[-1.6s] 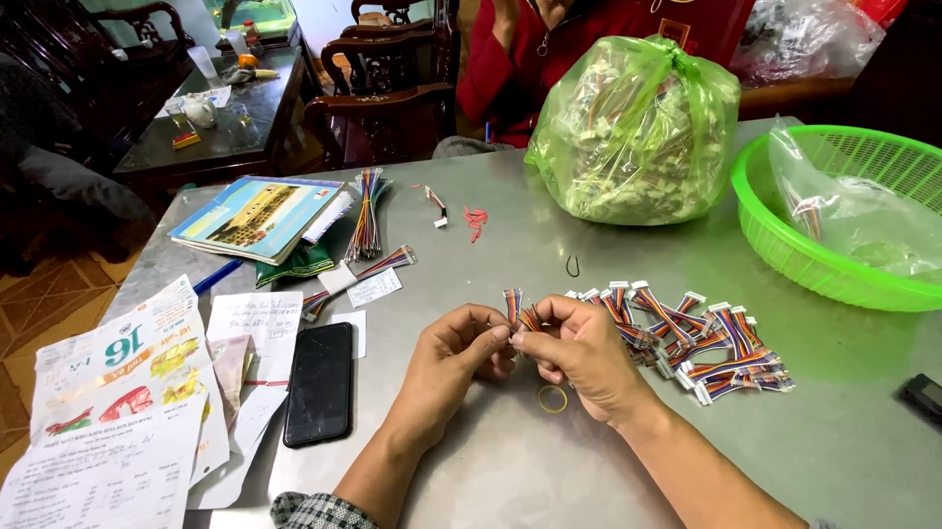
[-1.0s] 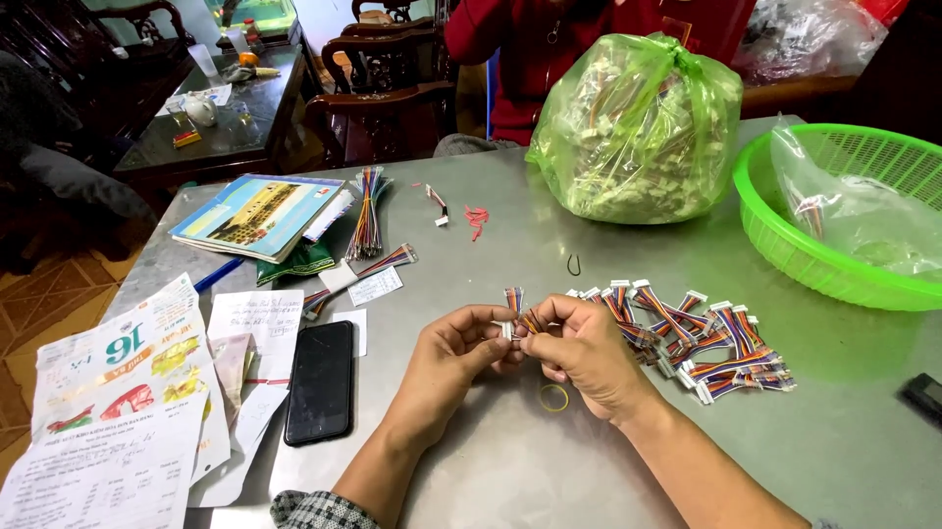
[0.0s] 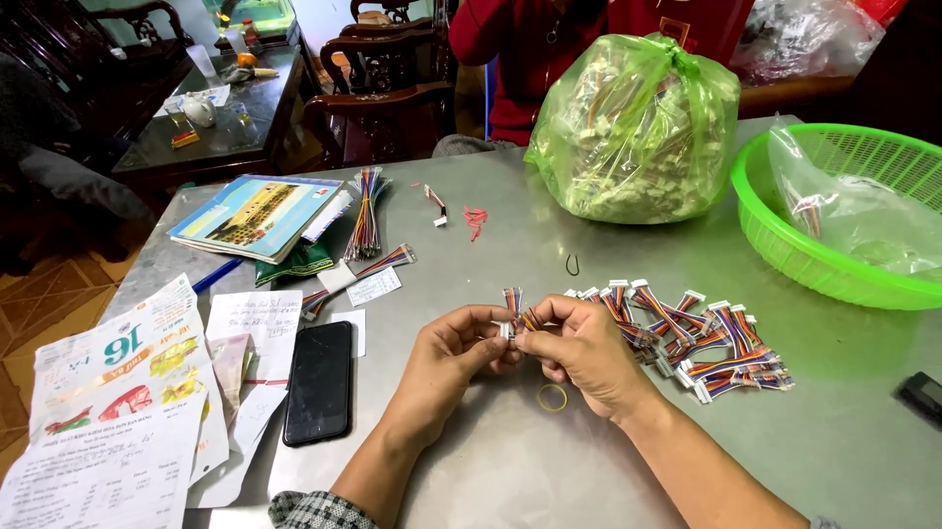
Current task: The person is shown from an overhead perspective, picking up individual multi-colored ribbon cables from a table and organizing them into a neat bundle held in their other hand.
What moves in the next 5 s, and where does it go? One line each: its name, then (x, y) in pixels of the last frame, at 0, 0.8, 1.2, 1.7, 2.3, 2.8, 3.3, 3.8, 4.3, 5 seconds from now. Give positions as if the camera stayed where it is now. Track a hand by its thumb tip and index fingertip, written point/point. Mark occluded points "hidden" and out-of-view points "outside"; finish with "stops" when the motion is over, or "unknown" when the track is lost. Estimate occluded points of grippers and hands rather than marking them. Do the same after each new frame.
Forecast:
left hand: (507, 339)/(515, 319) (510, 340)/(516, 321) (510, 341)/(518, 322) (503, 324)/(505, 334) (505, 326)/(507, 335) (505, 326)/(509, 334) (508, 338)/(517, 318) (507, 339)/(515, 320) (507, 340)/(516, 320) (505, 326)/(508, 339)

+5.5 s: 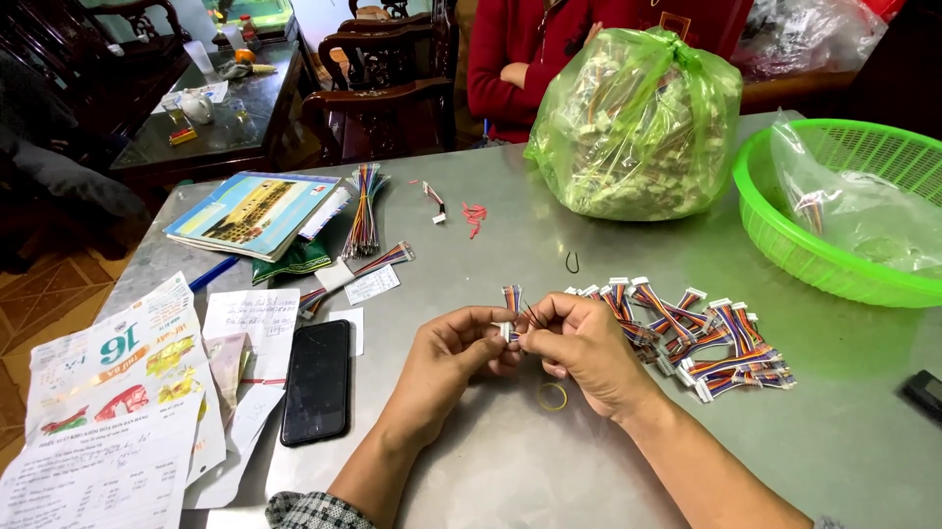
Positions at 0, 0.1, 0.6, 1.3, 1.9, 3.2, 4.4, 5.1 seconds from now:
multi-colored ribbon cable: (525, 323) (525, 323) (521, 325) (522, 324) (521, 327) (517, 330) (515, 335) (514, 339)

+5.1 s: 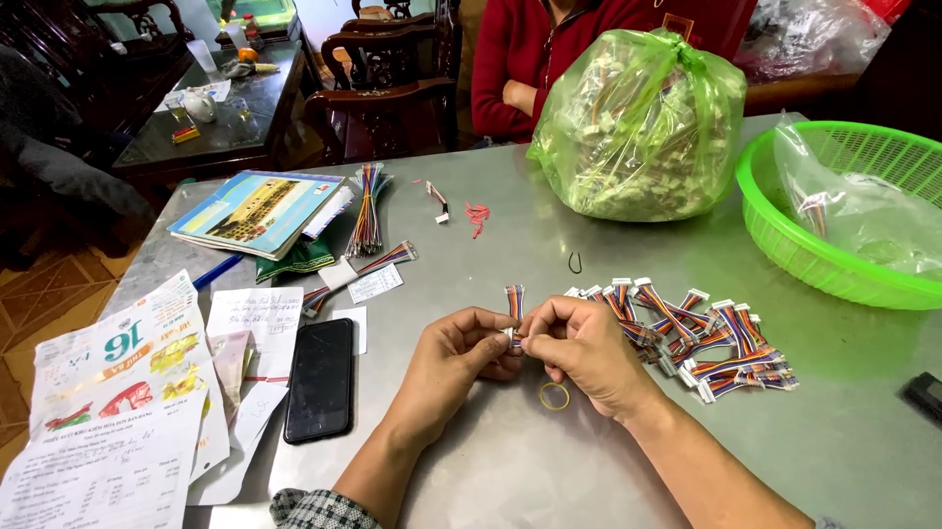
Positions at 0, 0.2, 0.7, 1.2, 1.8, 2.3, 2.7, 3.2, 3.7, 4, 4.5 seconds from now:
multi-colored ribbon cable: (518, 338) (519, 338) (588, 333) (588, 343) hidden hidden hidden hidden hidden hidden hidden
pile of ribbon cables: (698, 339) (698, 339) (698, 339) (652, 339) (602, 339) (593, 334) (551, 335) (529, 334) (530, 336) (518, 338) (519, 330)
multi-colored ribbon cable: (515, 303) (515, 303) (515, 303) (498, 301) (481, 310) (492, 298) hidden hidden hidden hidden hidden
small white connector: hidden hidden hidden hidden (668, 401) (668, 401) (668, 401) (638, 404) (612, 384) (597, 373) hidden
left hand: (506, 336)/(519, 331) (506, 336)/(521, 329) (432, 294)/(443, 281) (526, 370)/(525, 334) (458, 338)/(482, 314) (509, 362)/(514, 308) (523, 356)/(499, 322) (526, 364)/(506, 303) (503, 321)/(496, 310) (477, 314)/(489, 314) (482, 321)/(470, 279)
right hand: (526, 344)/(536, 348) (522, 338)/(536, 344) (578, 289)/(585, 283) (647, 296)/(681, 262) (615, 297)/(618, 260) (653, 310)/(670, 301) (607, 305)/(613, 286) (592, 367)/(598, 350) (598, 395)/(595, 368) (541, 311)/(578, 265) (517, 344)/(525, 274)

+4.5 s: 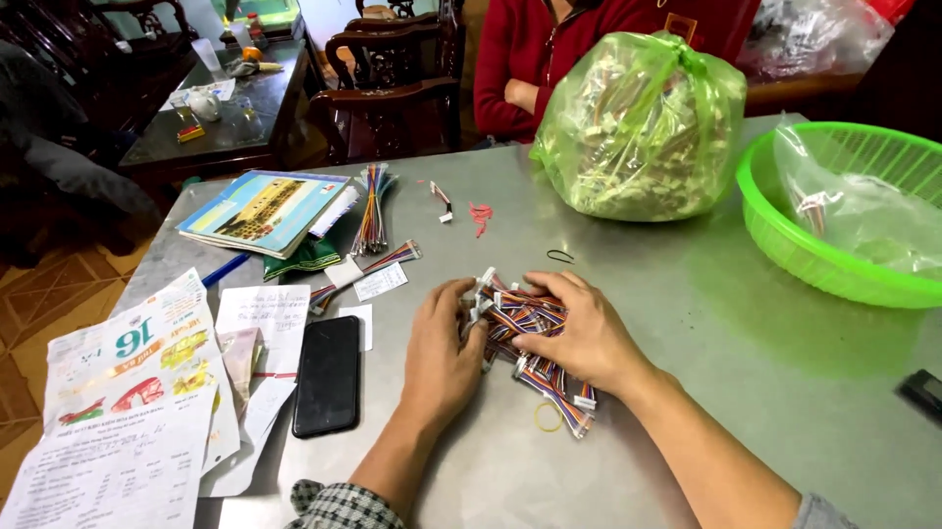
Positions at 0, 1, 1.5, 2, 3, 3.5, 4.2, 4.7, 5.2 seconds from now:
pile of ribbon cables: (518, 331) (514, 350) (522, 357) (519, 365) (519, 365) (520, 366) (513, 360) (500, 341) (518, 333)
left hand: (483, 322)/(471, 281) (471, 334)/(472, 288) (483, 324)/(494, 305) (486, 322)/(498, 304) (505, 330)/(506, 299) (497, 338)/(504, 316) (484, 316)/(488, 306) (477, 314)/(486, 305) (473, 321)/(481, 308)
right hand: (516, 345)/(524, 277) (513, 356)/(510, 289) (541, 324)/(520, 292) (531, 325)/(510, 308) (535, 337)/(511, 316) (535, 320)/(521, 316) (522, 322)/(520, 284) (493, 383)/(486, 337) (511, 337)/(518, 287)

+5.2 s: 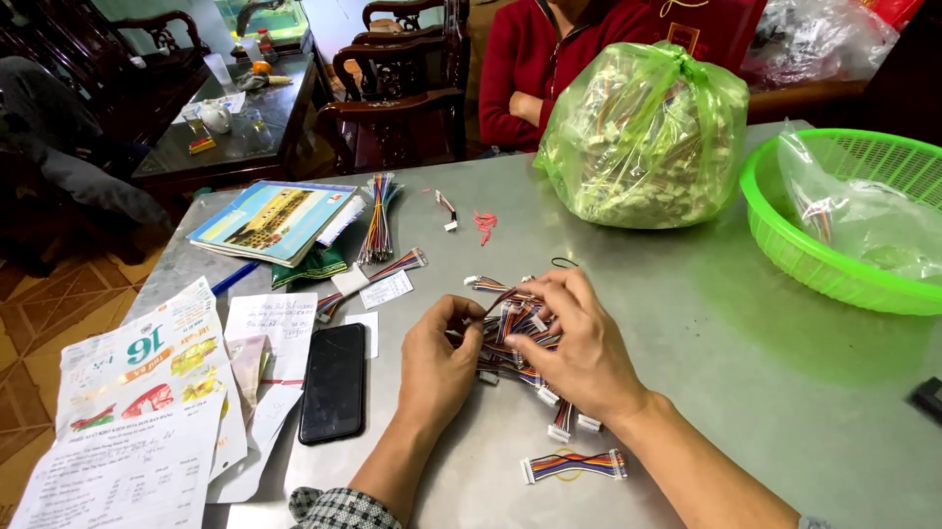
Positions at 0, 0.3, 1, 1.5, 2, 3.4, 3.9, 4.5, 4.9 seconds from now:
pile of ribbon cables: (523, 338) (526, 340) (520, 330) (524, 322) (521, 316) (518, 311) (518, 308) (516, 310) (522, 319)
multi-colored ribbon cable: (574, 464) (574, 464) (574, 464) (574, 464) (574, 464) (574, 464) (574, 464) (531, 423) (524, 378)
left hand: (477, 325)/(485, 313) (480, 331)/(488, 318) (498, 334)/(503, 309) (535, 384)/(520, 307) (488, 332)/(497, 303) (504, 348)/(506, 320) (476, 345)/(494, 308) (495, 333)/(495, 293) (526, 390)/(510, 301)
right hand: (515, 341)/(522, 291) (553, 373)/(534, 336) (535, 333)/(523, 319) (536, 361)/(525, 321) (545, 319)/(538, 320) (533, 346)/(522, 312) (543, 317)/(525, 308) (536, 413)/(513, 320) (587, 356)/(585, 326)

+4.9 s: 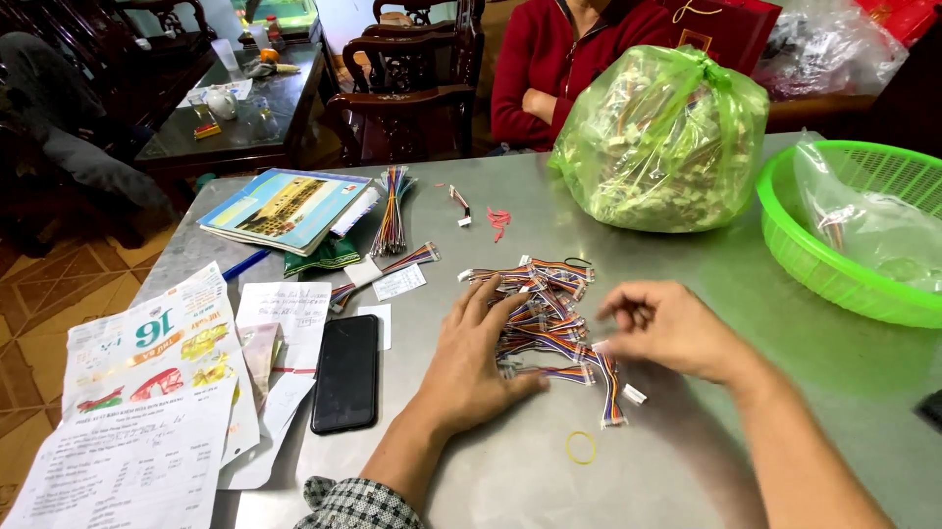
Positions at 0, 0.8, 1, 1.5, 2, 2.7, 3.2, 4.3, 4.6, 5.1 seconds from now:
pile of ribbon cables: (542, 316) (536, 303) (538, 304) (545, 287) stops
multi-colored ribbon cable: hidden hidden hidden hidden hidden (549, 315) (528, 305) (533, 307) (541, 319) (545, 324)
small white connector: (634, 394) (634, 394) (654, 398) (606, 371) hidden hidden hidden hidden hidden hidden
left hand: (542, 387)/(528, 299) (561, 382)/(533, 351) (544, 368)/(530, 357) (533, 351)/(521, 353) (507, 322)/(505, 323) (519, 345)/(521, 327) (520, 325)/(498, 311) (532, 336)/(512, 311) (541, 354)/(527, 312) (550, 349)/(533, 318)
right hand: (601, 356)/(599, 327) (577, 350)/(583, 336) (618, 392)/(631, 367) (586, 357)/(588, 348) (597, 262)/(590, 297) (572, 279)/(578, 293) (545, 308)/(541, 309) (531, 319)/(536, 322) (527, 336)/(535, 335) (541, 311)/(555, 322)

